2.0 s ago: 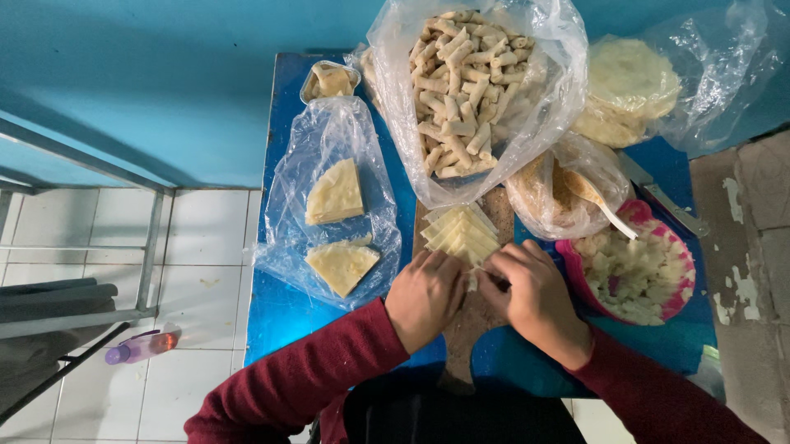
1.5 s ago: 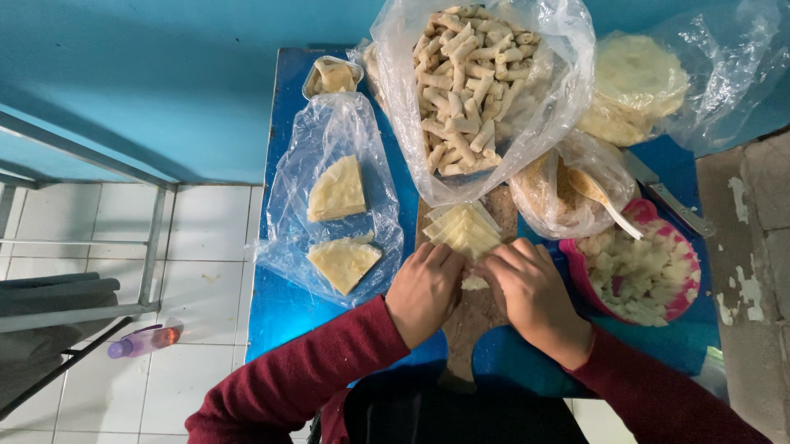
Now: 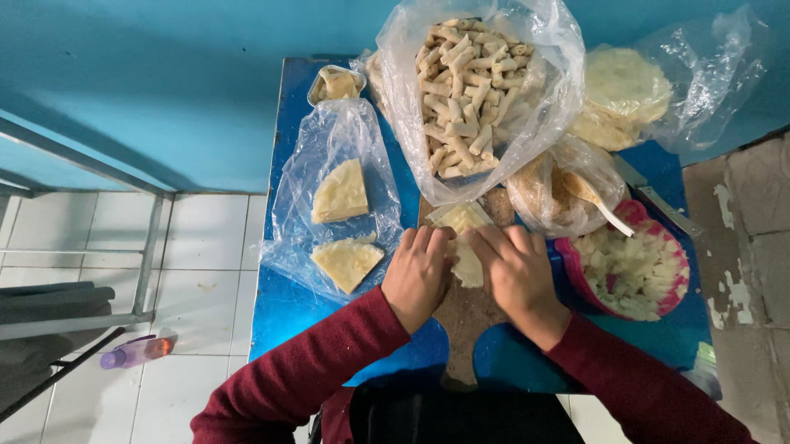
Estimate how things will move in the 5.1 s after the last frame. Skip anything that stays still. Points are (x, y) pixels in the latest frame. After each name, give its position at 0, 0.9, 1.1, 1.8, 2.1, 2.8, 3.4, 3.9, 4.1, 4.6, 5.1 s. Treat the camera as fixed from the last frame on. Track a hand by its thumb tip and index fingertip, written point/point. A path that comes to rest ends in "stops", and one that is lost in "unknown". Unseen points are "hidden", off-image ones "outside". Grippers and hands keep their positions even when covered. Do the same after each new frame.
small plastic spoon: (596, 200) (596, 200) (587, 183) (590, 189) (567, 223) (568, 223) (575, 199) stops
left hand: (445, 266)/(450, 242) (430, 133)/(468, 73) (454, 190)/(482, 156) (447, 277)/(437, 273) (448, 270)/(442, 260) (449, 262)/(446, 251) (463, 262)/(467, 248) (461, 275)/(471, 258) (460, 279)/(470, 263) (467, 278)/(463, 265) (462, 265)/(459, 254)
right hand: (482, 255)/(469, 233) (597, 213)/(614, 187) (600, 191)/(603, 181) (635, 189)/(623, 188) (615, 231)/(601, 225) (598, 260)/(590, 243) (493, 271)/(500, 259) (495, 270)/(494, 251) (496, 274)/(491, 258) (486, 276)/(487, 261) (485, 267)/(484, 256)

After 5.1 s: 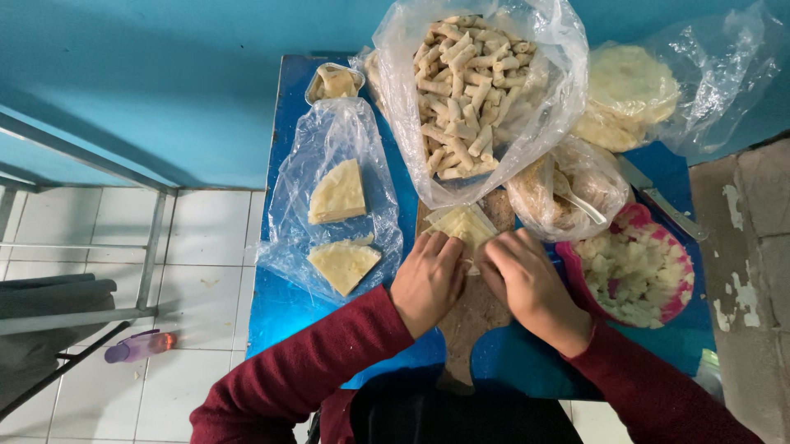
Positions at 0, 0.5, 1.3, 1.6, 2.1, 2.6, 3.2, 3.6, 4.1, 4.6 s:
small plastic spoon: (578, 201) (578, 201) (578, 201) (578, 201) (578, 201) (578, 201) (569, 175) (566, 178) (605, 192) (502, 237)
thin spring roll wrapper: (470, 250) (470, 248) (468, 240) (467, 239) (461, 224) (497, 259) (500, 195) (501, 148) stops
left hand: (463, 265)/(460, 253) (458, 269)/(458, 255) (449, 267)/(457, 249) (451, 263)/(456, 249) (453, 252)/(452, 223) (481, 263)/(485, 251) (485, 190)/(479, 166) (451, 246)/(447, 235) (453, 252)/(441, 239) (449, 252)/(439, 239)
right hand: (486, 267)/(486, 256) (482, 260)/(479, 254) (482, 249)/(477, 242) (482, 246)/(475, 237) (484, 242)/(467, 218) (519, 250)/(513, 219) (578, 187)/(584, 186) (588, 172)/(578, 169) (650, 194)/(640, 189) (535, 247)/(527, 239)

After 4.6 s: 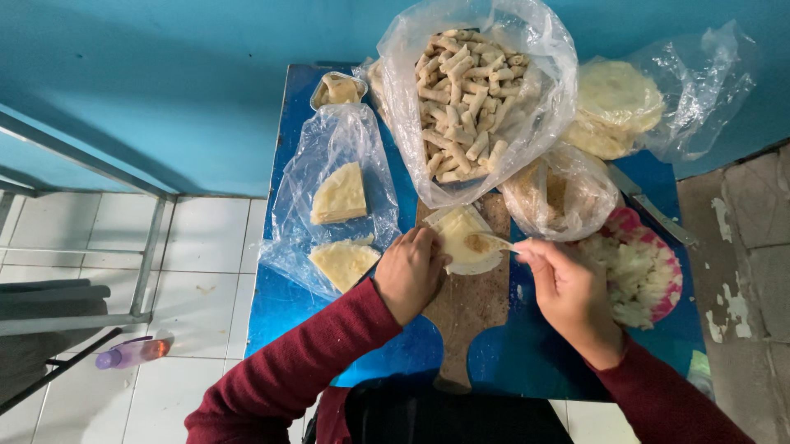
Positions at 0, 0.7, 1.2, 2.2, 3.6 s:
small plastic spoon: (497, 242) (507, 245) (577, 206) stops
left hand: (446, 258)/(436, 245) (450, 254)/(447, 241) (462, 255)/(464, 236) (456, 273)/(470, 254) (452, 269)/(455, 252)
right hand: (529, 252)/(522, 244) (544, 252)/(536, 243) (547, 240)/(557, 222) (499, 267)/(491, 247) (484, 272)/(475, 258)

